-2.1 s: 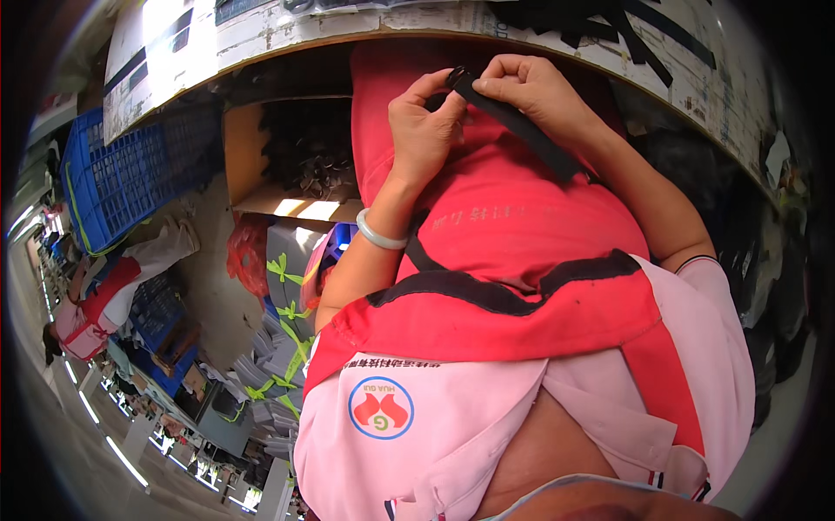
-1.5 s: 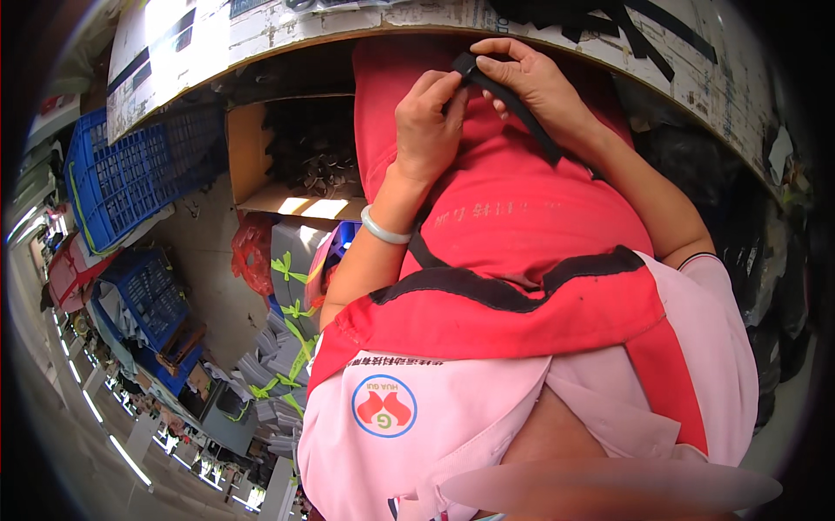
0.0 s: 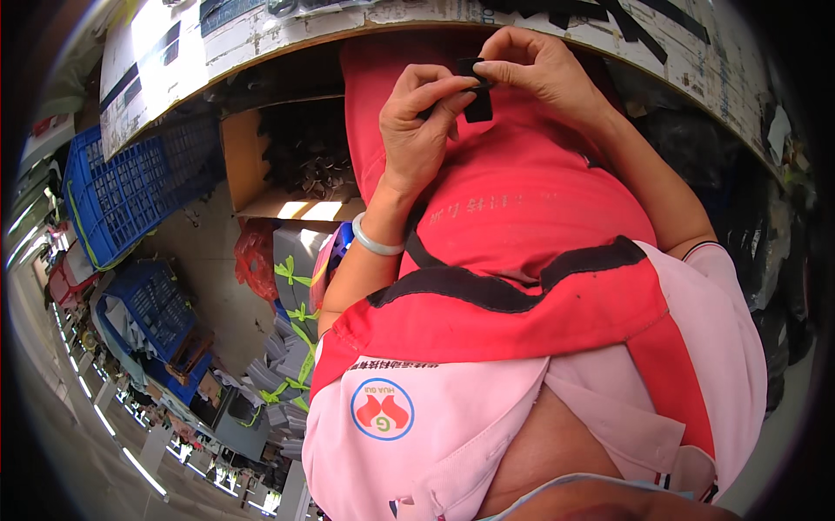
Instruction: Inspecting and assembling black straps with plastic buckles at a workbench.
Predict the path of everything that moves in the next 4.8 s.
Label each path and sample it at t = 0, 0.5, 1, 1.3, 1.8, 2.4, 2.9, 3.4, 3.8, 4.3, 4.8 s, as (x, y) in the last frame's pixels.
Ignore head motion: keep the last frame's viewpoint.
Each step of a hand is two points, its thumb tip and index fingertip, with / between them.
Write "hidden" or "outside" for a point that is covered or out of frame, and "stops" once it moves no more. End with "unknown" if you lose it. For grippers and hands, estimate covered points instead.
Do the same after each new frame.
black plastic buckle: (479, 85) (298, 140) hidden hidden hidden hidden hidden hidden hidden hidden hidden
black webbing strap: hidden hidden (532, 59) (501, 107) (495, 123) (499, 122) (497, 109) (486, 129) (464, 91) (461, 94) (473, 108)
black plastic buckle: hidden (275, 187) (423, 91) (411, 96) (431, 86) (436, 86) (436, 79) (438, 87) (441, 79) (448, 77) (472, 103)
black plastic buckle: hidden hidden hidden hidden (415, 108) (420, 110) (418, 109) (435, 122) (432, 116) hidden hidden
left hand: (468, 97)/(472, 82) (258, 164)/(257, 150) (418, 96)/(420, 86) (411, 79)/(411, 79) (442, 95)/(438, 83) (443, 97)/(440, 83) (449, 100)/(445, 88) (427, 85)/(444, 74) (431, 71)/(439, 67) (445, 90)/(445, 72) (464, 117)/(467, 101)
right hand: (484, 70)/(480, 62) (527, 18)/outside (502, 21)/(500, 17) (469, 75)/(467, 79) (456, 86)/(460, 94) (455, 83)/(458, 93) (455, 78)/(453, 76) (455, 90)/(448, 85) (467, 80)/(472, 83) (470, 58)/(460, 63) (472, 73)/(472, 76)

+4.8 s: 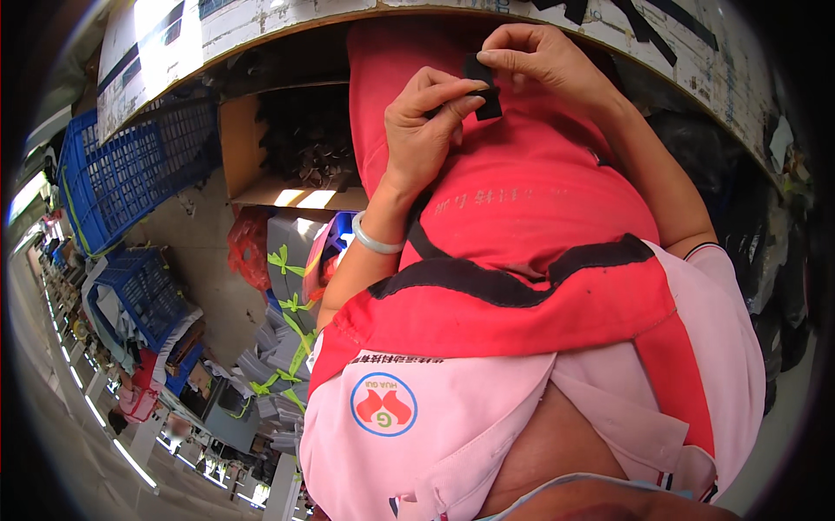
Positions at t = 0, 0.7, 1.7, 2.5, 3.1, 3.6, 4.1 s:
black webbing strap: hidden hidden hidden (496, 76) (476, 44) (479, 72) (479, 90)
black plastic buckle: hidden hidden (427, 76) (462, 51) (455, 49) (467, 48) (479, 74)
left hand: (476, 102)/(480, 85) (466, 113)/(474, 98) (443, 72)/(433, 56) (464, 67)/(459, 52) (447, 50)/(456, 48) (460, 62)/(457, 46) (467, 85)/(466, 70)

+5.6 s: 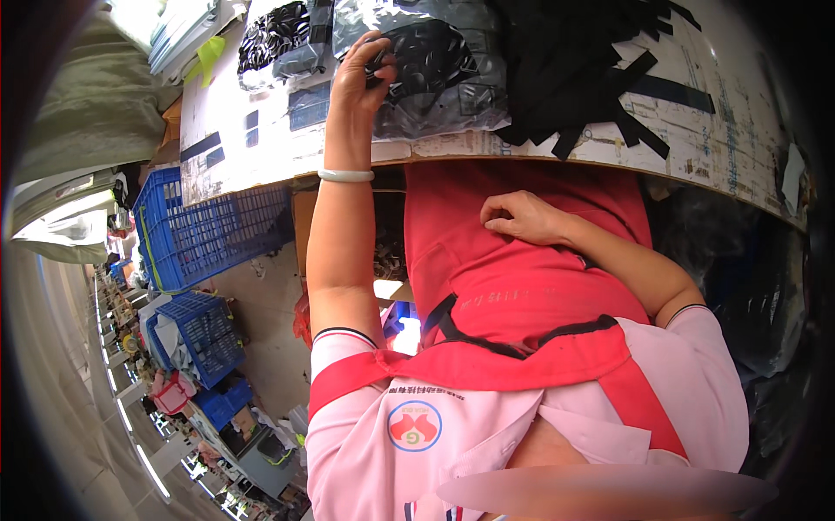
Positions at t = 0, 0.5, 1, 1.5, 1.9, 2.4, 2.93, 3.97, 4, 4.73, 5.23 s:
handful of black plastic buckles: (377, 65) (479, 174) (494, 215) (495, 204) (489, 190) (498, 184) (504, 193) (483, 201) (483, 202) (385, 258) (457, 233)
black webbing strap: hidden hidden hidden hidden (562, 152) (575, 182) (552, 202) (527, 200) (527, 205) (433, 239) hidden
black plastic buckle: hidden hidden (517, 206) (513, 179) (518, 173) (529, 166) (524, 170) (519, 179) (520, 182) (422, 259) hidden
left hand: (378, 40)/(377, 31) (505, 180)/(502, 142) (513, 208)/(520, 191) (508, 181)/(513, 187) (518, 181)/(518, 184) (529, 176)/(527, 178) (523, 182)/(516, 174) (514, 192)/(515, 184) (513, 194)/(514, 185) (409, 248)/(411, 238) (470, 220)/(456, 178)
right hand: (492, 227)/(490, 222) (509, 160)/(507, 161) (528, 203)/(526, 215) (554, 115)/(558, 109) (559, 143)/(559, 130) (561, 160)/(560, 165) (541, 169)/(534, 166) (537, 181)/(535, 185) (539, 174)/(535, 179) (533, 190)/(534, 182) (564, 140)/(564, 126)

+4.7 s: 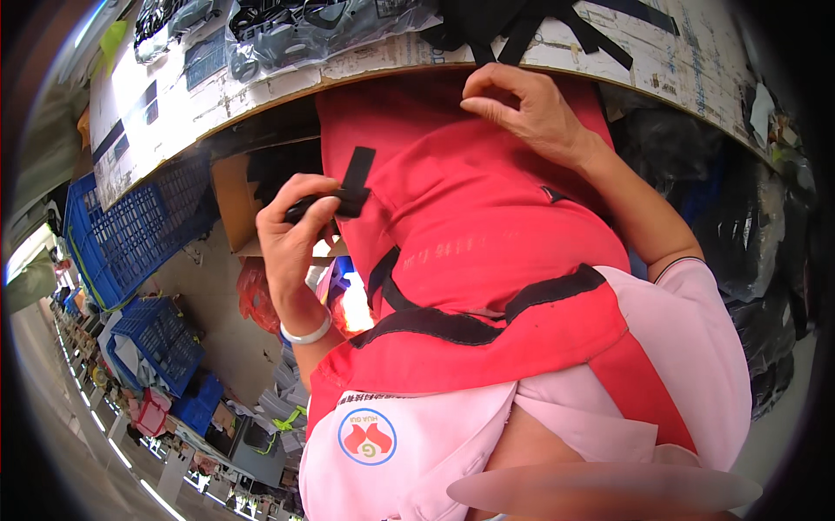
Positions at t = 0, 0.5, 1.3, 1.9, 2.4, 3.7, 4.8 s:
handful of black plastic buckles: (301, 211) (385, 165) (393, 162) (415, 139) (418, 158) (388, 174) (404, 182)
black webbing strap: hidden hidden (518, 137) (492, 142) (478, 145) (433, 136) hidden
black plastic buckle: hidden hidden (441, 134) (431, 109) (431, 119) (433, 158) hidden
left hand: (329, 193)/(329, 180) (399, 145)/(376, 100) (424, 152)/(428, 118) (430, 125)/(423, 110) (420, 110)/(435, 115) (414, 163)/(417, 152) (414, 143)/(425, 145)
right hand: (475, 101)/(474, 91) (513, 30)/(513, 13) (453, 126)/(450, 130) (444, 105)/(443, 117) (444, 108)/(436, 101) (443, 113)/(446, 105) (430, 127)/(428, 123)

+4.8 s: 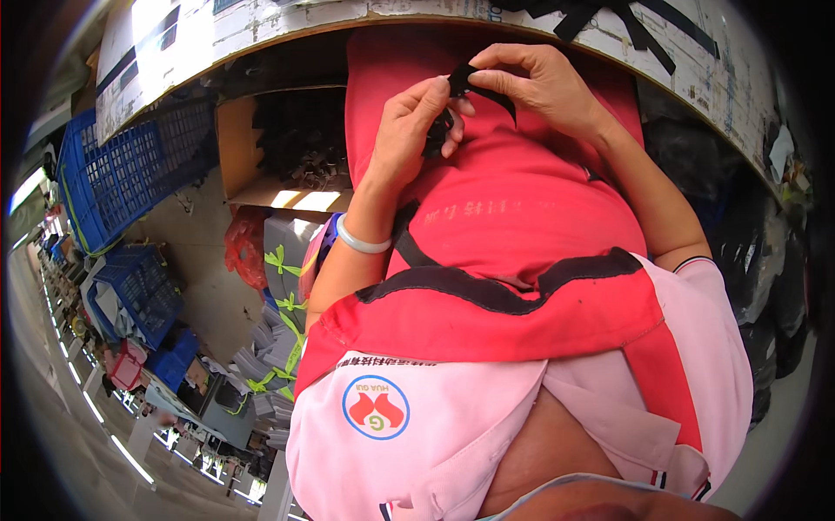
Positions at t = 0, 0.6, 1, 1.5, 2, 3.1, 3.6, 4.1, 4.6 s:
handful of black plastic buckles: (437, 133) (448, 129) (450, 118) (445, 107) (441, 97) hidden hidden hidden hidden
black webbing strap: (493, 94) (492, 99) (492, 88) (488, 92) (481, 82) (482, 79) (376, 134) (441, 107) (456, 111)
black plastic buckle: (454, 86) (455, 83) (447, 69) (455, 64) (466, 75) (483, 92) (356, 152) (443, 140) (454, 142)
left hand: (456, 94)/(465, 99) (457, 95)/(463, 79) (448, 74)/(470, 84) (460, 75)/(472, 65) (460, 81)/(465, 78) (471, 96)/(477, 85) (346, 150)/(354, 143) (421, 138)/(430, 126) (432, 150)/(443, 139)
right hand: (478, 80)/(473, 77) (478, 85)/(469, 83) (483, 67)/(481, 79) (485, 67)/(482, 83) (482, 57)/(472, 61) (495, 59)/(491, 66) (508, 65)/(510, 63) (456, 117)/(456, 120) (468, 103)/(477, 106)

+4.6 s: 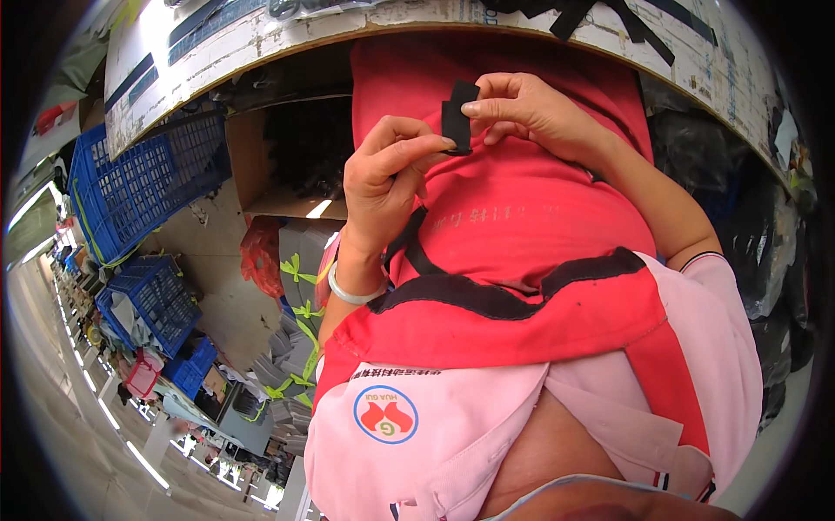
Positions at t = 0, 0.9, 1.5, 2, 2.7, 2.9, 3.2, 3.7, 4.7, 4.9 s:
handful of black plastic buckles: hidden hidden hidden hidden hidden hidden hidden hidden (416, 118) (395, 120)
black webbing strap: (458, 116) (468, 129) (428, 145) hidden hidden hidden hidden hidden hidden hidden
black plastic buckle: (458, 147) (468, 160) (421, 172) hidden hidden hidden hidden hidden hidden hidden
black webbing strap: hidden hidden hidden (549, 12) (491, 99) (492, 100) (485, 95) (470, 62) (475, 111) (411, 128)
black plastic buckle: hidden hidden hidden (370, 121) (444, 63) (449, 58) (467, 65) (440, 54) (476, 92) (401, 158)
left hand: (436, 156)/(446, 144) (449, 162)/(460, 152) (399, 168)/(405, 156) (364, 116)/(365, 100) (448, 83)/(445, 70) (450, 76)/(446, 60) (451, 81)/(453, 63) (437, 58)/(443, 52) (455, 109)/(461, 94) (381, 151)/(384, 138)
right hand: (469, 108)/(478, 110) (480, 102)/(463, 101) (492, 89)/(482, 75) (567, 26)/(555, 11) (475, 65)/(473, 81) (479, 57)/(472, 71) (477, 49)/(467, 57) (485, 49)/(479, 50) (475, 70)/(478, 61) (464, 96)/(466, 85)

